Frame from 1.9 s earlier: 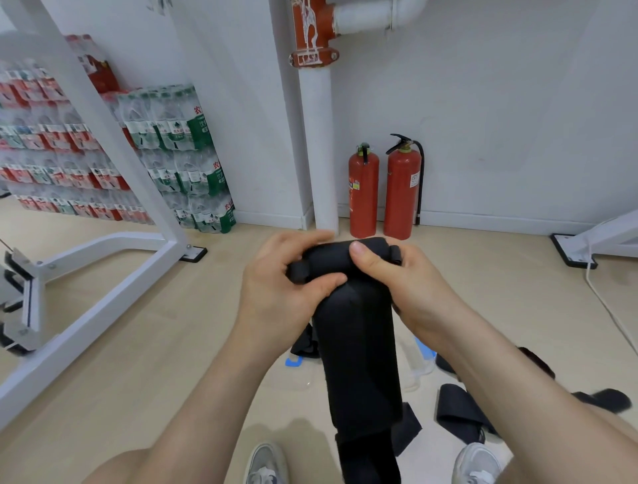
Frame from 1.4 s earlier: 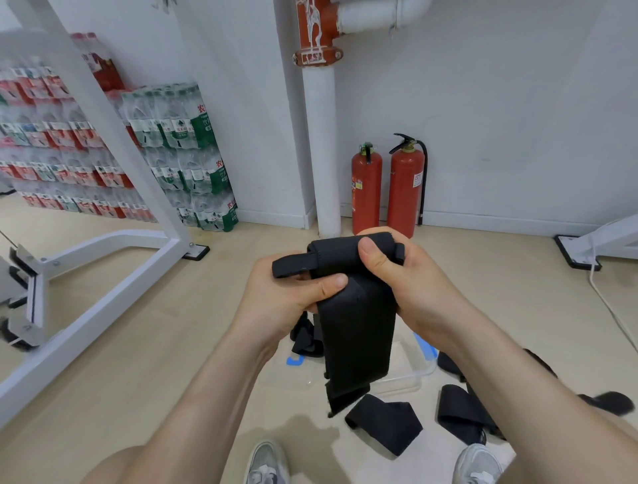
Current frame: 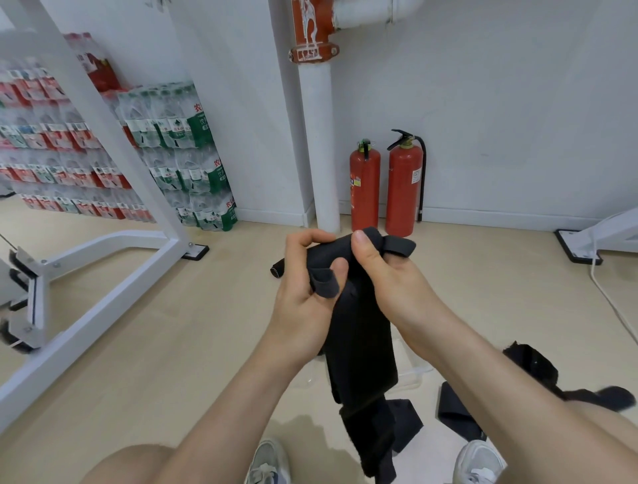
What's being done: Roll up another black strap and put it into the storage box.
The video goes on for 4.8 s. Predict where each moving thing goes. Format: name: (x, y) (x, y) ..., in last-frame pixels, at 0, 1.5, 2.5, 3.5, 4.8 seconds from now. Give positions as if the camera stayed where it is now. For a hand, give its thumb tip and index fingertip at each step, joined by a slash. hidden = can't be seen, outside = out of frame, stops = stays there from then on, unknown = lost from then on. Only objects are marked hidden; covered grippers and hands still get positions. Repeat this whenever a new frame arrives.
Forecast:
black XTEP wrap strap: (354, 304) (344, 305) (369, 337) (345, 316) (367, 290)
left hand: (344, 257)/(332, 239) (336, 275)/(337, 237) (331, 306)/(338, 281) (352, 259)/(353, 268) (366, 356)/(371, 322)
right hand: (354, 233)/(332, 251) (352, 254)/(342, 243) (373, 307)/(350, 284) (356, 303)/(348, 287) (385, 243)/(378, 222)

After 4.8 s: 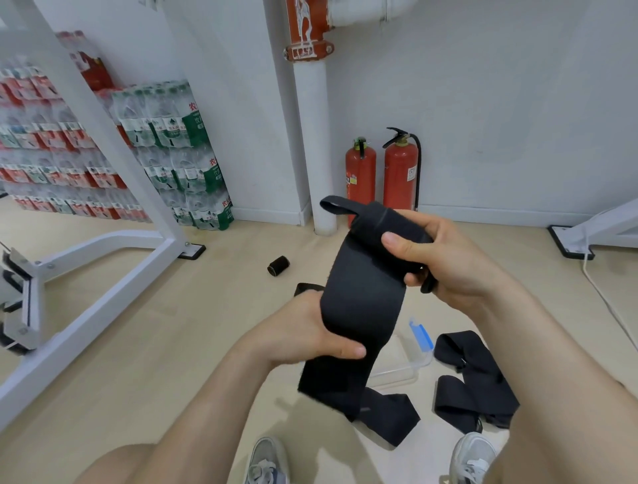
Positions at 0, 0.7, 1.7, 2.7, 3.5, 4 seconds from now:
black XTEP wrap strap: (364, 284) (390, 264) (341, 284) (350, 269) (329, 285) (326, 286)
left hand: (364, 349)/(368, 316) (391, 322)/(352, 336) (328, 325)/(321, 315) (339, 308)/(328, 264) (320, 247)/(307, 229) (324, 272)/(312, 233)
right hand: (381, 238)/(373, 218) (406, 226)/(422, 203) (354, 245)/(356, 202) (345, 262)/(339, 218) (331, 278)/(325, 287) (326, 263)/(313, 272)

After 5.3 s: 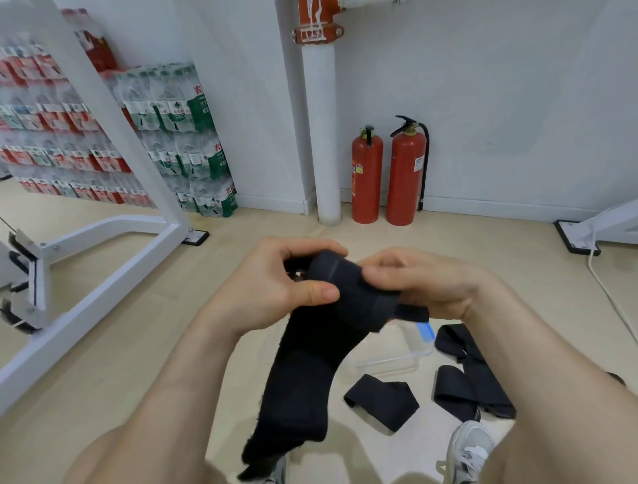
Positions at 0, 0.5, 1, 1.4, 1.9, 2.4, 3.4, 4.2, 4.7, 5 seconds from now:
black XTEP wrap strap: (334, 314) (351, 282) (358, 282) (349, 292) (334, 297) (336, 289) (346, 289) (367, 273) (352, 288) (334, 273)
left hand: (339, 298)/(348, 255) (334, 297)/(328, 284) (356, 305)/(350, 264) (358, 309)/(359, 302) (347, 279)/(347, 282) (346, 275)/(348, 274) (345, 263)/(365, 276) (363, 302)/(352, 248) (334, 279)/(344, 274) (320, 235)/(327, 249)
right hand: (356, 275)/(334, 300) (368, 248)/(363, 251) (377, 251)/(374, 235) (353, 266)/(364, 225) (332, 253)/(334, 230) (342, 262)/(337, 219) (348, 257)/(331, 229) (370, 253)/(373, 206) (359, 273)/(346, 236) (352, 235)/(338, 277)

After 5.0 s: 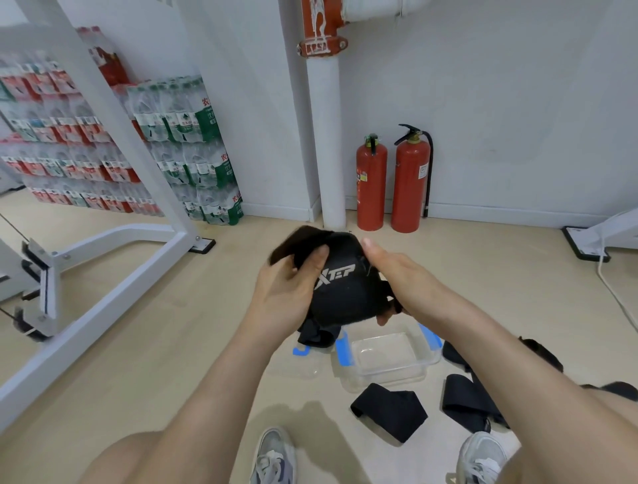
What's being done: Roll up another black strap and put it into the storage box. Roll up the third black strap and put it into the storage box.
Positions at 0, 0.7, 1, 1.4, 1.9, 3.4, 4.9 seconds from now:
black XTEP wrap strap: (341, 281) (341, 277) (368, 296) (367, 272) (358, 269) (335, 272) (338, 363)
left hand: (327, 244)/(333, 257) (335, 255)/(344, 259) (360, 287)/(370, 276) (364, 295)/(371, 283) (323, 267)/(340, 270) (323, 241)/(327, 259) (323, 334)/(333, 344)
right hand: (358, 244)/(345, 285) (352, 296)/(349, 241) (373, 245)/(348, 260) (369, 261)/(357, 247) (357, 280)/(352, 245) (331, 247)/(335, 262) (394, 384)/(399, 394)

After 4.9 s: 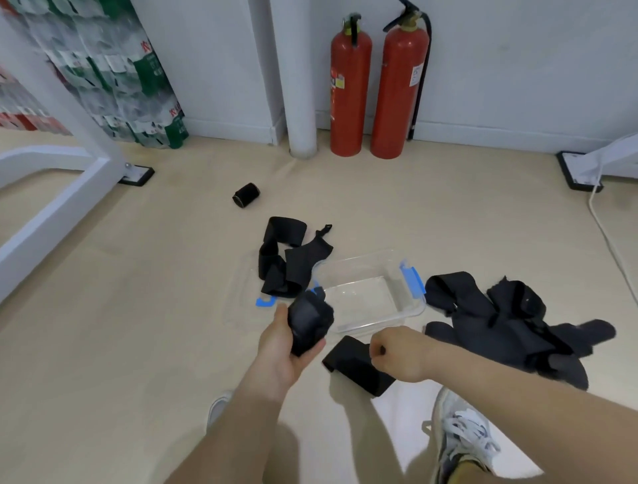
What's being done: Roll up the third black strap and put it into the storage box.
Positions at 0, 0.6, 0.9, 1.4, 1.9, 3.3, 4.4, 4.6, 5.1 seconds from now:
black XTEP wrap strap: (309, 319) (339, 232) (353, 228) stops
black strap with yellow XUEYING lettering: hidden hidden hidden (484, 316) (469, 329) (271, 343) (235, 262) (252, 286) (338, 451)
black strap with yellow XUEYING lettering: (568, 337) (568, 337) (568, 337) (568, 337) (525, 349) (466, 221) (437, 384) (404, 376) outside
wide black brace with long bands: (488, 329) (488, 329) (488, 329) (488, 329) (481, 328) outside stops
black strap with small white logo: (515, 299) (515, 299) (515, 299) (515, 299) (508, 313) outside stops
left hand: (289, 297)/(303, 306) (343, 212)/(339, 215) (385, 260)/(396, 256) (463, 360)/(472, 339) (447, 346)/(449, 333) (207, 321)/(270, 284) (76, 290)/(125, 233) (108, 317)/(168, 269) outside/(430, 313)
right hand: (378, 354)/(382, 363) (407, 284)/(401, 288) (466, 311)/(458, 306) (537, 345)/(575, 348) (528, 341)/(510, 333) (497, 175)/(485, 167) (378, 324)/(445, 419) (363, 365)/(447, 397) outside

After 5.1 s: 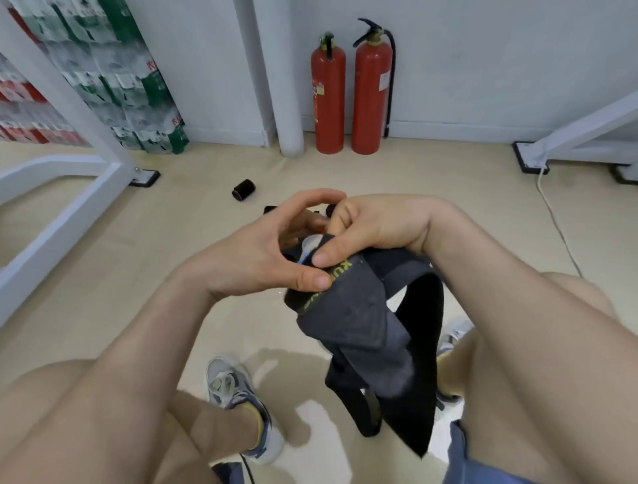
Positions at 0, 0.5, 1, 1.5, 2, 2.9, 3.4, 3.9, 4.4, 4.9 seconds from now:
black strap with yellow XUEYING lettering: (307, 279) (229, 205) (222, 200) (232, 196) (256, 200) (273, 236) (277, 225) (279, 235) (287, 274) (225, 244)
black strap with yellow XUEYING lettering: (354, 304) (364, 287) (318, 237) (288, 251) (340, 211) (307, 227) (308, 231) (306, 244) (306, 264) (304, 270)
left hand: (330, 285)/(347, 200) (197, 172)/(207, 175) (171, 167)/(184, 156) (188, 154)/(229, 156) (223, 168)/(233, 164) (266, 171)/(279, 162) (300, 196)/(286, 171) (282, 181)/(253, 176) (288, 186)/(292, 182) (269, 188)/(271, 177)
right hand: (309, 281)/(340, 277) (329, 270)/(322, 268) (298, 214)/(292, 211) (280, 219)/(270, 207) (324, 157)/(313, 151) (301, 178)/(298, 169) (304, 176)/(307, 177) (292, 178)/(295, 195) (311, 178)/(305, 203) (286, 188)/(291, 212)

